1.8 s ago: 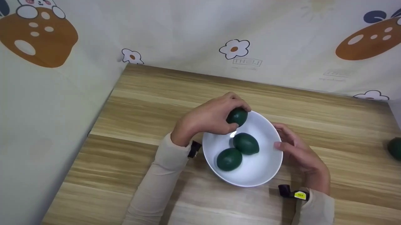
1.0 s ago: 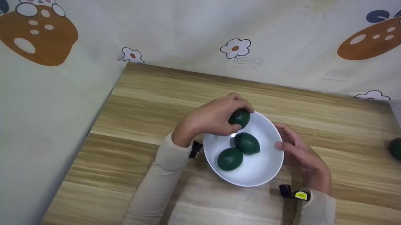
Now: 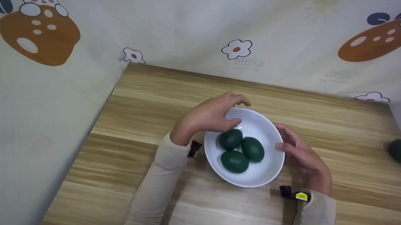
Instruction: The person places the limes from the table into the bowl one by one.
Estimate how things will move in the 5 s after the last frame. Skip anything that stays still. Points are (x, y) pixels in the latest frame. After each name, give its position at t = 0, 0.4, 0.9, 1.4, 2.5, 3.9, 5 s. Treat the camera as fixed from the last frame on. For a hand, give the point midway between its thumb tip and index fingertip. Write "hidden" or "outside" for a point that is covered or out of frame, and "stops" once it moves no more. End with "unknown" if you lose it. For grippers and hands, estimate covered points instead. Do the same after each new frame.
left hand: (243, 116) (234, 108) (222, 110) (220, 118) (216, 125) stops

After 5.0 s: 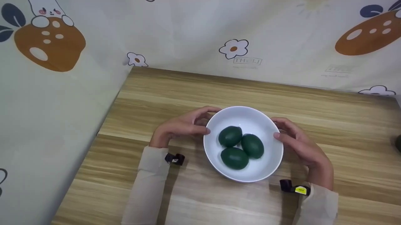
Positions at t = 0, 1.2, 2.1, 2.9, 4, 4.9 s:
right hand: (269, 129) (275, 126) (277, 123) (281, 124) (300, 118) (325, 115)

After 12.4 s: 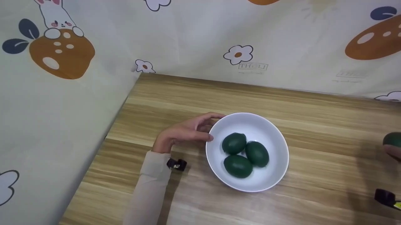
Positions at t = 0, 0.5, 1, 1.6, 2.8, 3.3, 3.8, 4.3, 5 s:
dark green lime: hidden hidden (380, 140) (364, 140) (343, 135) (338, 135) (334, 135) (324, 134) (319, 132)

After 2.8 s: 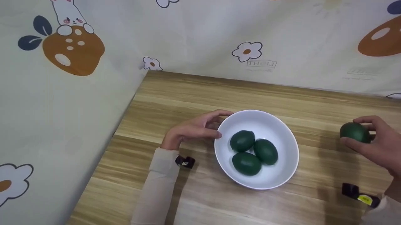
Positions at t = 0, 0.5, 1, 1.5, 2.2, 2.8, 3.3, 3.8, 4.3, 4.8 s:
dark green lime: (355, 133) (349, 133) (345, 133) (335, 132) (330, 130) (322, 130) (318, 129) (313, 130) (303, 129) (302, 129)
right hand: (348, 132) (342, 132) (338, 131) (326, 130) (319, 131) (312, 131) (309, 131) (303, 131) (294, 132) (291, 132)

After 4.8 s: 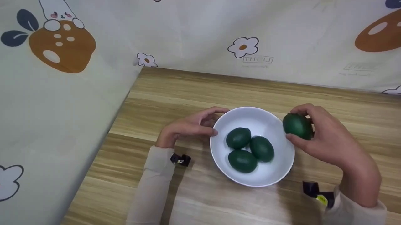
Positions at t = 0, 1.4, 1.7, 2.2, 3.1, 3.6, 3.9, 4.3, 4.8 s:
dark green lime: (298, 126) (276, 127) (271, 128) (267, 130) (267, 130) (262, 130) (260, 129) (263, 126) (254, 130)
right hand: (287, 129) (266, 130) (261, 131) (256, 133) (255, 133) (252, 133) (251, 131) (253, 129) (257, 123)

